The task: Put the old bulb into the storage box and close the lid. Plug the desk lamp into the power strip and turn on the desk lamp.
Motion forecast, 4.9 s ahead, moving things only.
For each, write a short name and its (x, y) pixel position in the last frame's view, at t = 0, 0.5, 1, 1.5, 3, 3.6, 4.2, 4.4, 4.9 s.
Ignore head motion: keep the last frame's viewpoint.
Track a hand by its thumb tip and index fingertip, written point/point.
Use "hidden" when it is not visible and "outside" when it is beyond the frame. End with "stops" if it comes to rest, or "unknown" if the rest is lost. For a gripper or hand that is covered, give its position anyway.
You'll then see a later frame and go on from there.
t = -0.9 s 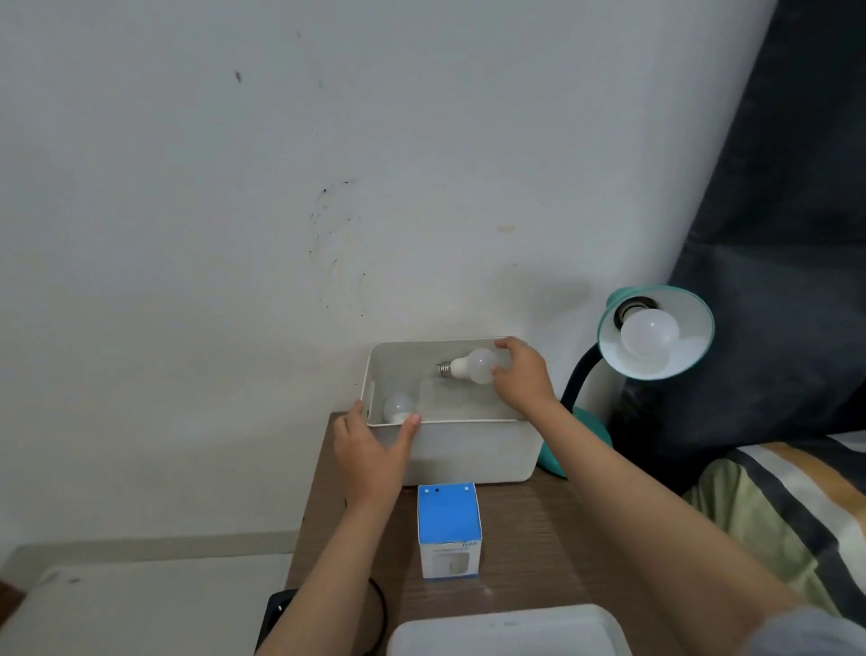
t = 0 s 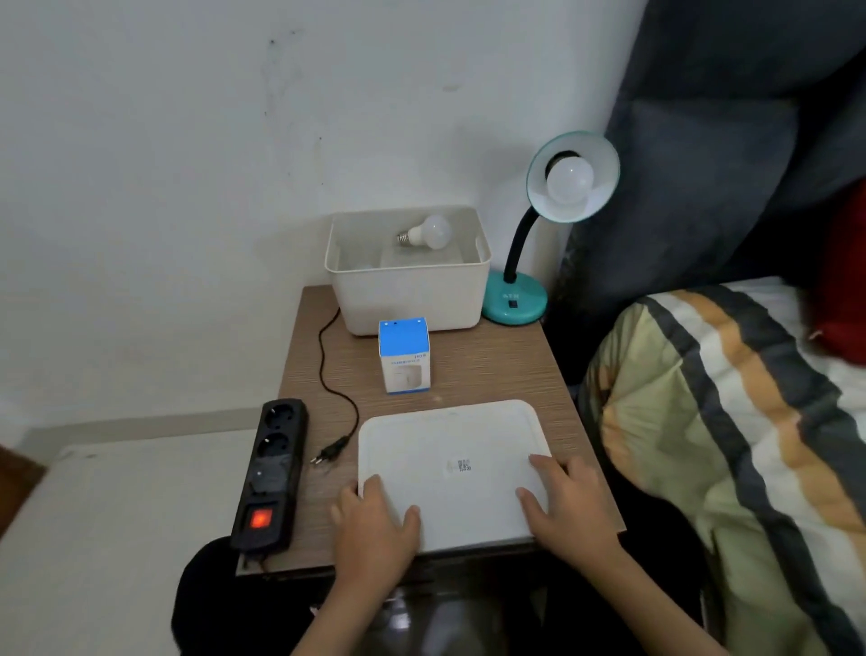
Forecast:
white storage box lid: (456, 471) (442, 369) (403, 231) (405, 236) stops
black lamp plug with cord: (330, 450) hidden hidden hidden (331, 450) (283, 403) (272, 409) stops
left hand: (413, 503)/(379, 485) (397, 399)/(355, 373) (369, 247)/(345, 249) (373, 249)/(351, 252) (295, 484)/(259, 453) (296, 484)/(263, 456) stops
right hand: (519, 490)/(534, 462) (505, 391)/(525, 358) (448, 234)/(468, 223) (447, 239)/(467, 229) (342, 444)/(337, 435) (292, 385)/(290, 385) (271, 394)/(274, 395) (275, 390)/(277, 393) (272, 405)/(263, 393)

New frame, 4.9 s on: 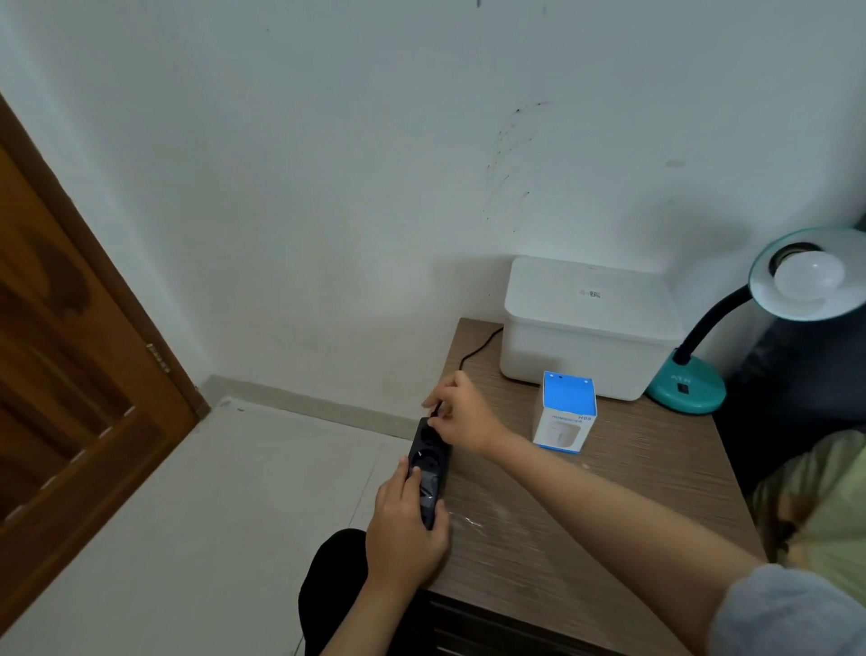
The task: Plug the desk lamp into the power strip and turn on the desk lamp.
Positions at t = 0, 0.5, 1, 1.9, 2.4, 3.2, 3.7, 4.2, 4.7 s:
left hand: (443, 505)/(419, 468) (443, 506)/(418, 468) (442, 509)/(419, 472) (442, 504)/(417, 466) (626, 532)/(614, 496) (668, 467)/(651, 427) stops
right hand: (432, 421)/(427, 408) (426, 421)/(432, 418) (435, 425)/(438, 422) (441, 443)/(445, 428) (653, 473)/(653, 468) (678, 403)/(686, 384) stops

